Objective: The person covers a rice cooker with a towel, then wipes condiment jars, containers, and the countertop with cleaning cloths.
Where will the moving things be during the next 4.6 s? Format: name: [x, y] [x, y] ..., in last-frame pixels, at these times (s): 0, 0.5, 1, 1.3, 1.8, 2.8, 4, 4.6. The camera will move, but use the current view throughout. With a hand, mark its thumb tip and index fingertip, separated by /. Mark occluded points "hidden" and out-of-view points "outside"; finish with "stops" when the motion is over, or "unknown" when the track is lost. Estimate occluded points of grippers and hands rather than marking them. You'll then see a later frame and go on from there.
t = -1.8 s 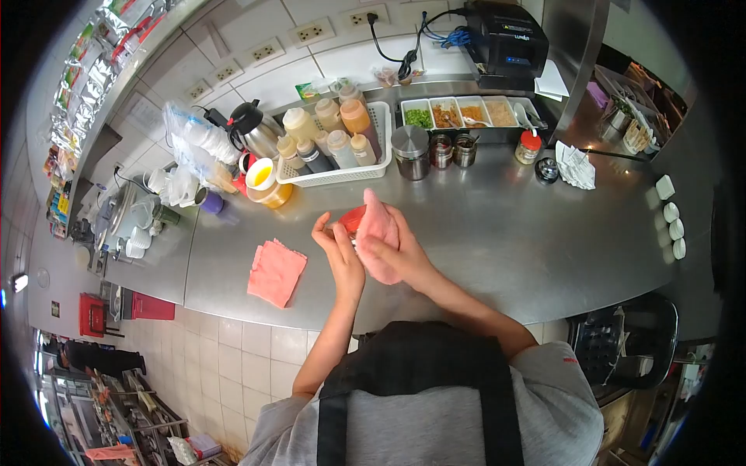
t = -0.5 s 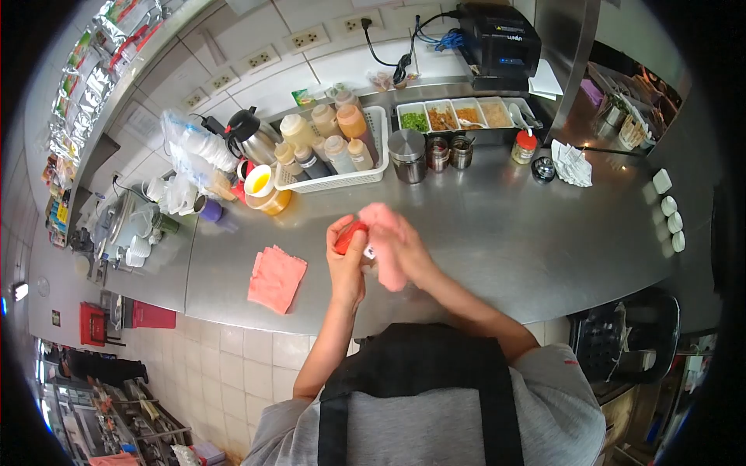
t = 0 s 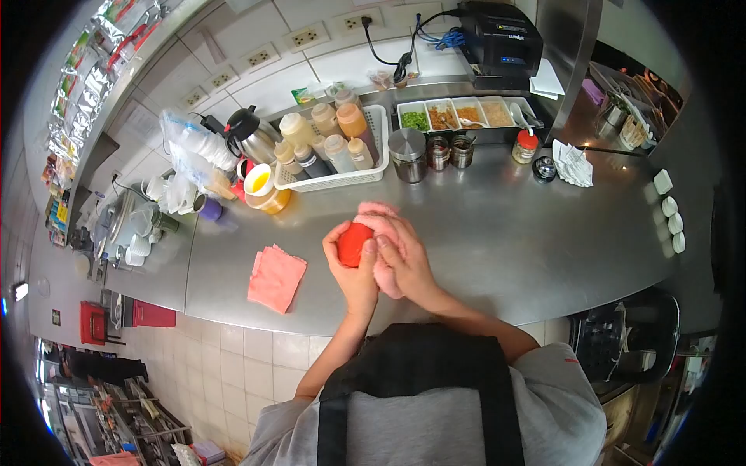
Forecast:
pink cleaning cloth: [381, 242] [417, 269] [528, 159] [523, 148] [480, 202] [421, 259] [410, 241] [411, 256]
small red-lidded spice jar: [356, 245] [391, 272] [323, 268] [326, 252] stops
labeled red-lidded glass jar: [526, 146] [526, 146] [526, 146] [522, 137] [470, 200] hidden [394, 247] [375, 236]
left hand: [370, 240]/[344, 226] [412, 276]/[387, 256] [332, 265]/[307, 258] [341, 251]/[312, 239] [413, 266]/[401, 241] [406, 259]/[403, 225] [412, 264]/[387, 230] [403, 246]/[367, 217]
right hand: [378, 239]/[379, 205] [409, 248]/[396, 254] [528, 142]/[544, 139] [515, 136]/[538, 137] [469, 209]/[480, 194] [416, 253]/[419, 223] [396, 231]/[386, 223] [414, 242]/[405, 221]

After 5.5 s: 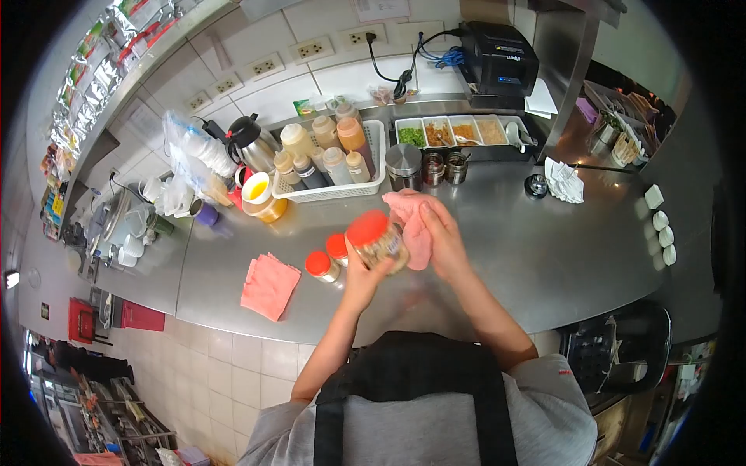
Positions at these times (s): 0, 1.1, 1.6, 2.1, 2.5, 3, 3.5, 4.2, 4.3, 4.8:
pink cleaning cloth: [414, 227] [392, 232] [375, 256] [394, 252] [383, 225] [404, 250] [389, 237] [392, 278] [385, 260] [380, 262]
labeled red-lidded glass jar: [377, 241] [350, 242] [361, 238] [371, 235] [352, 222] [376, 238] [374, 246] [371, 257] [365, 258] [360, 236]
left hand: [384, 254]/[375, 227] [351, 224]/[369, 225] [346, 236]/[361, 229] [349, 231]/[349, 216] [345, 214]/[350, 210] [366, 226]/[362, 211] [356, 232]/[371, 228] [376, 252]/[369, 246] [371, 250]/[367, 245] [356, 233]/[349, 226]
right hand: [421, 209]/[406, 199] [366, 257]/[380, 222] [373, 243]/[373, 212] [385, 233]/[385, 218] [375, 254]/[363, 232] [402, 222]/[385, 214] [375, 263]/[372, 236] [395, 255]/[386, 247] [382, 261]/[384, 235] [385, 246]/[387, 218]

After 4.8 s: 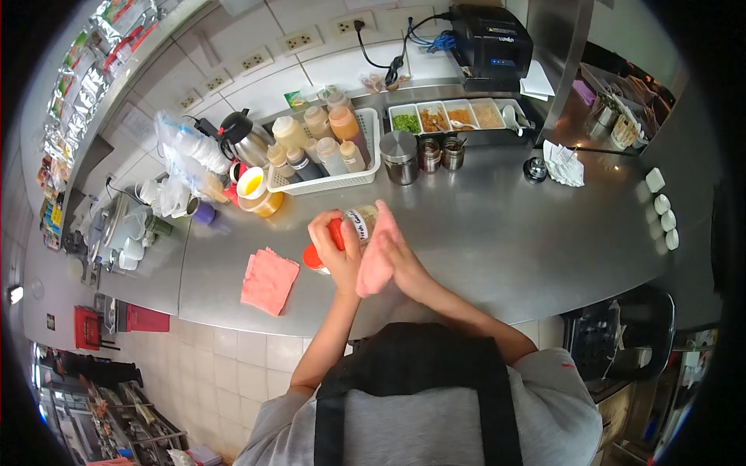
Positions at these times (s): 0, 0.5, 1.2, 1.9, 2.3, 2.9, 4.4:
pink cleaning cloth: [377, 253] [385, 246] [390, 229] [403, 261] [417, 282] [428, 250] [408, 253]
labeled red-lidded glass jar: [354, 227] [363, 219] [359, 229] [385, 246] [397, 279] [346, 262] [342, 262]
red-lidded glass spice jar: [333, 238] [333, 238] [333, 238] [333, 238] [333, 238] [333, 238] [383, 236]
left hand: [350, 224]/[343, 217] [339, 217]/[338, 209] [343, 224]/[351, 220] [394, 256]/[376, 238] [407, 292]/[403, 262] [360, 274]/[347, 246] [395, 242]/[366, 223]
right hand: [381, 236]/[381, 207] [388, 222]/[371, 204] [381, 242]/[386, 209] [402, 221]/[375, 226] [409, 252]/[399, 260] [428, 227]/[420, 232] [412, 220]/[390, 214]

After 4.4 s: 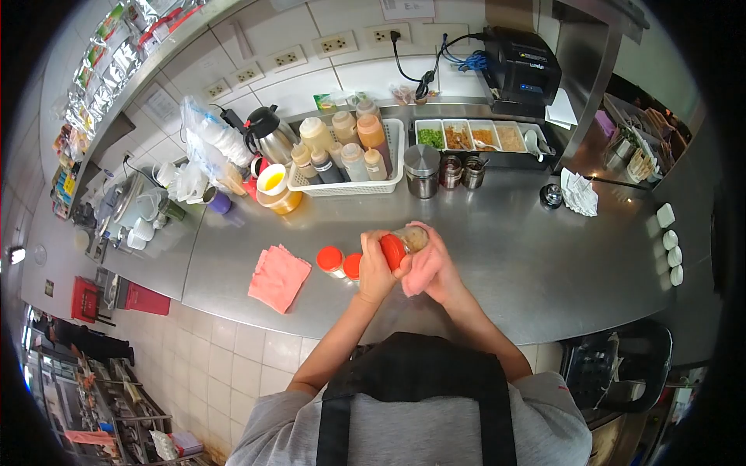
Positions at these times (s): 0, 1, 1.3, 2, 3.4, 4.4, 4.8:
pink cleaning cloth: [423, 266] [411, 226] [432, 241] [441, 237] [481, 194] [539, 334] [491, 197]
red-lidded glass spice jar: [402, 246] [384, 236] [411, 238] [416, 256] [365, 237] stops
left hand: [412, 253]/[386, 232] [393, 233]/[373, 223] [411, 243]/[385, 219] [421, 265]/[398, 233] [373, 261]/[368, 240] [368, 274]/[366, 252] [341, 274]/[339, 253]
right hand: [431, 233]/[410, 225] [410, 231]/[408, 208] [424, 211]/[402, 214] [427, 233]/[410, 220] [469, 190]/[489, 165] [538, 344]/[533, 342] [488, 192]/[502, 174]

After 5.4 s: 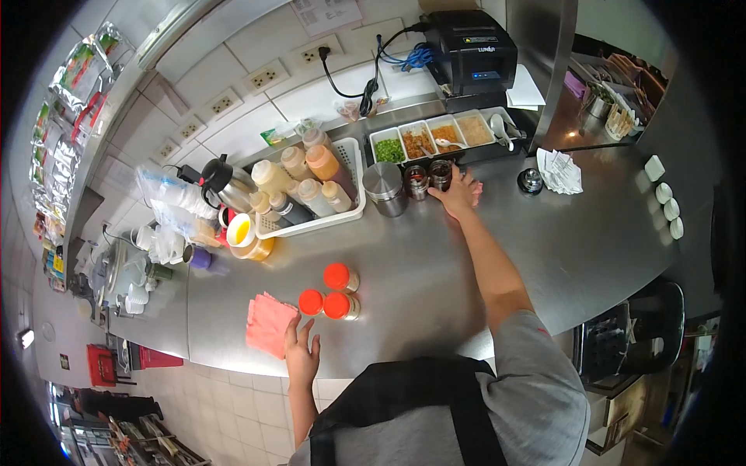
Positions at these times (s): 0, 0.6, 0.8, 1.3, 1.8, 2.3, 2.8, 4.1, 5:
pink cleaning cloth: [469, 190] [446, 282] [430, 293] [367, 329] [369, 330] [376, 310] [386, 300] [390, 306] [415, 304]
open glass jar of dark condiment with spoon: [441, 175] [419, 279] [408, 293] [347, 283] [341, 278] [352, 258] [363, 261] [363, 268] [393, 287]
left hand: [316, 337]/[312, 322] [422, 310]/[401, 277] [428, 306]/[399, 277] [375, 290]/[342, 259] [361, 291]/[337, 253] [338, 274]/[344, 246] [331, 261]/[346, 241] [382, 273]/[359, 246] [420, 301]/[380, 256]
right hand: [436, 191]/[453, 164] [414, 295]/[428, 261] [405, 311]/[417, 273] [369, 305]/[372, 270] [379, 301]/[372, 261] [380, 282]/[389, 239] [396, 252]/[384, 227] [401, 256]/[385, 233] [391, 281]/[379, 252]

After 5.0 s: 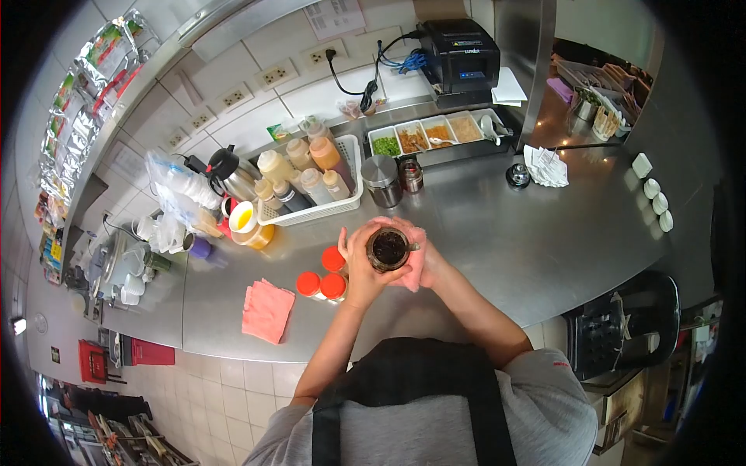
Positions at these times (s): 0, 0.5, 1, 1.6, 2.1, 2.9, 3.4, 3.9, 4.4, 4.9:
pink cleaning cloth: [408, 254] [414, 274] [416, 286] [416, 286] [407, 276] [380, 279] [344, 288] [338, 254] [316, 255] [336, 267]
open glass jar of dark condiment with spoon: [388, 249] [372, 251] [411, 250] [466, 183] [460, 175] stops
open glass jar of red chili condiment with spoon: [411, 175] [411, 175] [411, 175] [411, 175] [407, 171] [415, 225] [410, 242] [353, 241] [335, 241] [329, 232]
left hand: [414, 269]/[376, 225] [390, 258]/[357, 237] [423, 269]/[395, 234] [403, 315]/[391, 291] [392, 310]/[390, 305] [383, 293]/[366, 292] [341, 285]/[352, 268] [367, 260]/[355, 235] [351, 243]/[343, 214] [379, 245]/[346, 210]
right hand: [386, 245]/[375, 222] [417, 252]/[409, 258] [398, 267]/[416, 234] [457, 194]/[480, 176] [407, 191]/[425, 163] [419, 245]/[441, 211] [418, 256]/[430, 222] [382, 247]/[386, 220] [367, 249]/[378, 212] [376, 238]/[382, 197]

